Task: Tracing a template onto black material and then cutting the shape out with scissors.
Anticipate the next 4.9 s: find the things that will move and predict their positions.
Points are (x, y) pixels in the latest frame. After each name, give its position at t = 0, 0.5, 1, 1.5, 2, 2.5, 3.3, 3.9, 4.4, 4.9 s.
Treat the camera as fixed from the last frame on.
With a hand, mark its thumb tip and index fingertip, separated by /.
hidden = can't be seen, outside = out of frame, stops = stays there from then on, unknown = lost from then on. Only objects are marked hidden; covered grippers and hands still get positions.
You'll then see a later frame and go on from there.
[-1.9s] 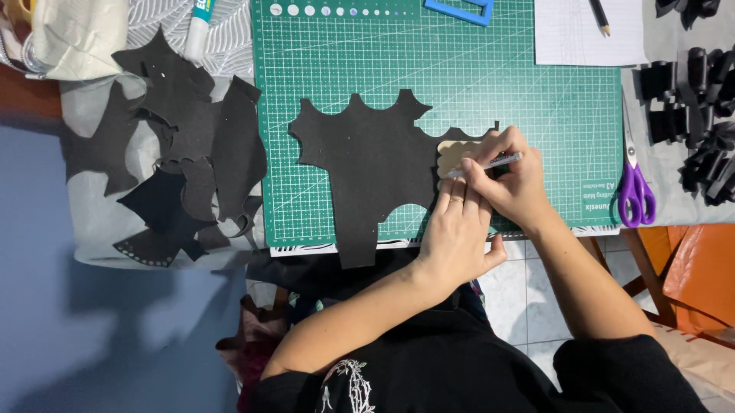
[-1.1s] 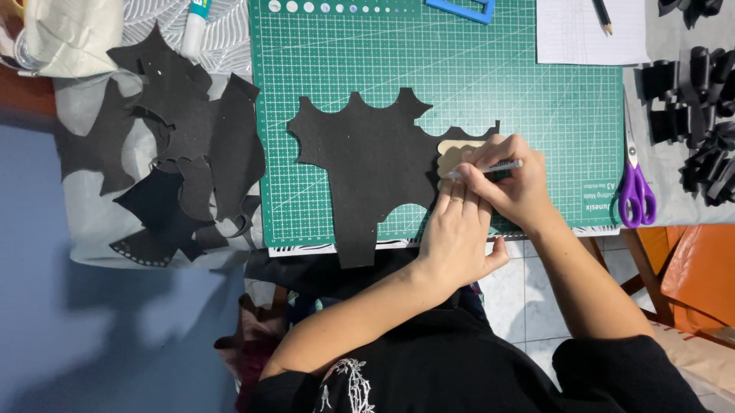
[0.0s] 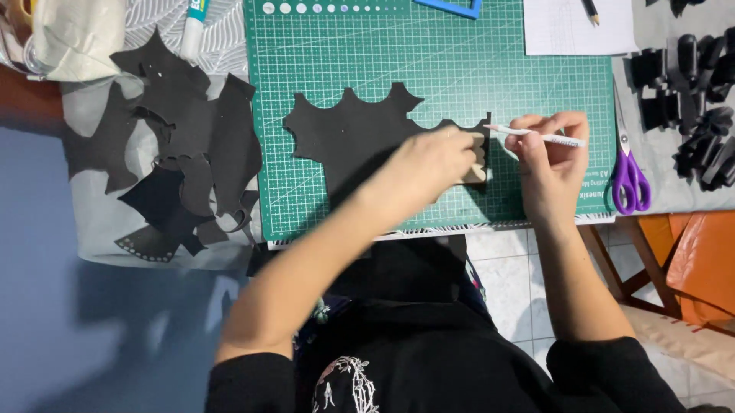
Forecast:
white marking pencil: (535, 135) (482, 164) (478, 168) (476, 173) (478, 175) (476, 179) (483, 176) (501, 172) (506, 173) (516, 173)
left hand: (465, 159)/(462, 162) (445, 164)/(448, 159) (444, 166)/(446, 161) (444, 166)/(444, 162) (440, 168)/(447, 159) (439, 166)/(446, 160) (438, 175)/(450, 156) (443, 177)/(458, 162) stops
right hand: (528, 131)/(548, 129) (453, 158)/(476, 161) (453, 164)/(473, 166) (447, 170)/(469, 172) (451, 172)/(470, 174) (450, 173)/(470, 175) (452, 173)/(473, 174) (464, 170)/(484, 171) (467, 171)/(488, 172) (471, 172)/(494, 174)

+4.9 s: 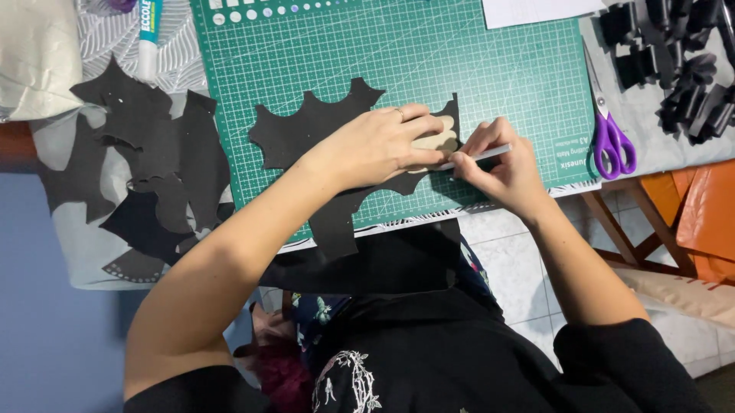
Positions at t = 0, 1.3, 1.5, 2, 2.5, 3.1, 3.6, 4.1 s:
black material sheet: (346, 196) (346, 196) (346, 196) (346, 196) (346, 196) (346, 196) (336, 158) (368, 186)
beige scalloped template: (433, 142) (433, 142) (433, 142) (427, 142) (458, 179) (504, 28) (482, 35) (482, 35)
white marking pencil: (474, 157) (494, 154) (483, 158) (533, 124) (514, 149) stops
left hand: (428, 161)/(437, 154) (418, 148)/(449, 153) (419, 144)/(449, 153) (417, 167)/(412, 121) (429, 181)/(422, 163) (387, 276)/(396, 277) (411, 273)/(417, 261) (434, 243)/(417, 190)
right hand: (453, 158)/(476, 156) (471, 148)/(494, 151) (460, 153)/(483, 154) (516, 122)/(523, 106) (481, 195)/(488, 135) (515, 36)/outside (433, 144)/(434, 116) (448, 209)/(446, 196)

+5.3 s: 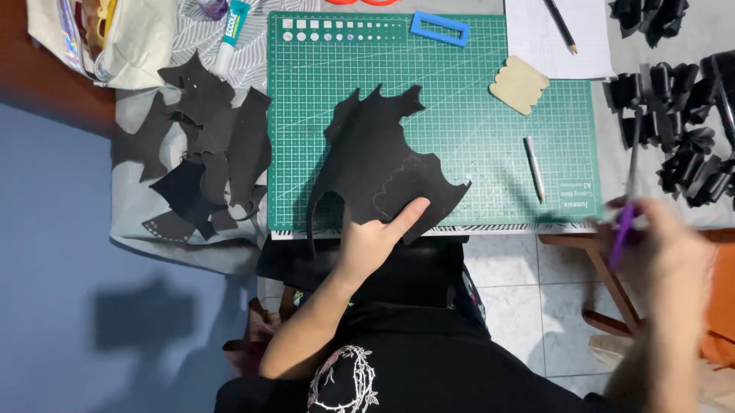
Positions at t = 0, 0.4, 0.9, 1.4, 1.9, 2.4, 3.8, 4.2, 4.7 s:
black material sheet: (382, 166) (401, 155) (397, 162) (397, 161) (398, 164) (392, 161) (414, 148) stops
purple-handled scissors: (628, 201) (464, 252) (454, 237) (453, 239) (454, 238) (455, 243) (467, 253) stops
left hand: (423, 205)/(413, 183) (438, 204)/(413, 178) (444, 209)/(422, 190) (454, 206)/(425, 202) (448, 208)/(426, 217) (430, 207)/(416, 184) (439, 218)/(417, 184) stops
right hand: (591, 227)/(612, 209) (452, 315)/(433, 288) (436, 296)/(423, 266) (434, 297)/(423, 266) (434, 296)/(424, 273) (435, 302)/(432, 279) (449, 320)/(451, 292) stops

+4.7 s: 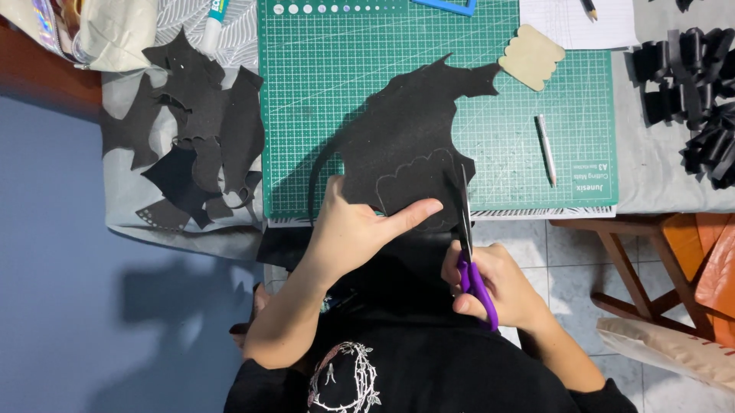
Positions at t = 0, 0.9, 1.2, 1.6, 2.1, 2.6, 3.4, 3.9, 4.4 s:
black material sheet: (404, 142) (415, 148) (415, 148) (421, 151) (424, 154) (439, 147) (447, 150) (447, 162) (446, 174)
purple-handled scissors: (466, 250) (469, 250) (469, 250) (470, 246) (469, 243) (471, 235) (476, 237) (474, 246) (474, 256)
left hand: (442, 211)/(416, 173) (438, 218)/(418, 181) (435, 220)/(417, 181) (442, 229)/(425, 181) (440, 217)/(413, 168) (445, 216)/(418, 166) (438, 225)/(423, 167) (418, 227)/(410, 158) (415, 229)/(409, 138)
right hand: (449, 313)/(456, 285) (448, 311)/(458, 284) (447, 308)/(459, 287) (450, 310)/(455, 283) (443, 303)/(454, 283) (448, 296)/(450, 277) (459, 301)/(453, 281) (463, 314)/(462, 288) (468, 321)/(473, 294)

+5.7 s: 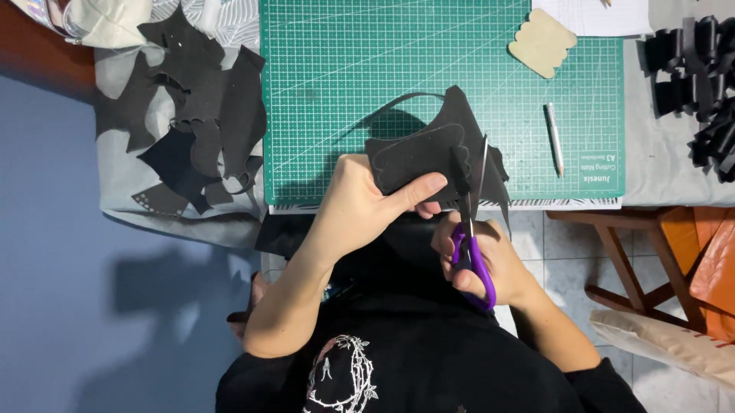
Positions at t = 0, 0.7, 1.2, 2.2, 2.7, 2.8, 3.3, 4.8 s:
black material sheet: (442, 155) (439, 170) (442, 165) (446, 169) (450, 162) (449, 157) (454, 158) (468, 150)
purple-handled scissors: (470, 224) (477, 235) (488, 233) (493, 230) (461, 230) (459, 230) (460, 224) (464, 231)
left hand: (440, 175)/(435, 200) (433, 185)/(420, 212) (425, 190)/(416, 202) (423, 199)/(408, 198) (437, 193)/(433, 199) (435, 197)/(437, 194) (428, 181)/(437, 204) (445, 197)/(446, 213)
right hand: (454, 287)/(450, 258) (466, 291)/(484, 268) (486, 291)/(501, 258) (502, 285)/(529, 257) (483, 296)/(434, 266) (478, 296)/(429, 263) (456, 289)/(421, 258) (464, 283)/(420, 263)

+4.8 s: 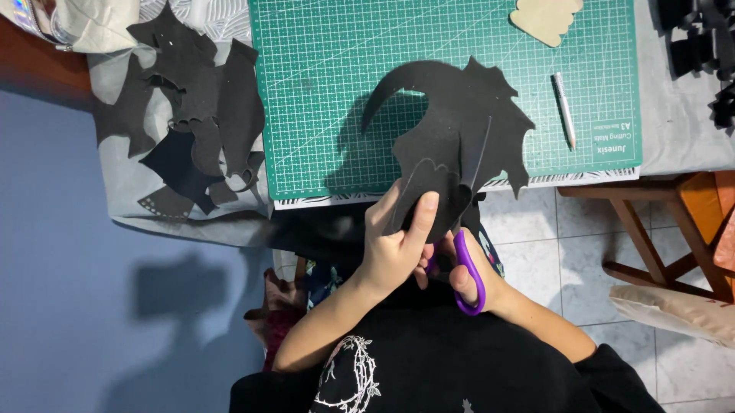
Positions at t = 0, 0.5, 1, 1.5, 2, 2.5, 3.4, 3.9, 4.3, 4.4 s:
black material sheet: (454, 143) (451, 142) (444, 162) (440, 171) (437, 162) (429, 169) (405, 133) (412, 133) (445, 159) (446, 159)
purple-handled scissors: (457, 225) (458, 224) (470, 226) (474, 231) (469, 220) (473, 224) (477, 279) (492, 243) (465, 223) (465, 225)
left hand: (433, 193)/(435, 209) (427, 190)/(436, 200) (431, 191)/(437, 180) (425, 182)/(426, 190) (433, 181)/(421, 228) (422, 182)/(401, 232) (396, 152)/(396, 157) (398, 159)/(406, 150) (413, 188)/(427, 169) (411, 190)/(425, 172)
right hand: (458, 278)/(415, 259) (456, 276)/(420, 259) (469, 293)/(455, 266) (467, 291)/(464, 269) (452, 293)/(447, 255) (466, 294)/(466, 269) (518, 339)/(479, 321) (554, 296)/(503, 293) (512, 294)/(450, 270) (510, 297)/(449, 271)

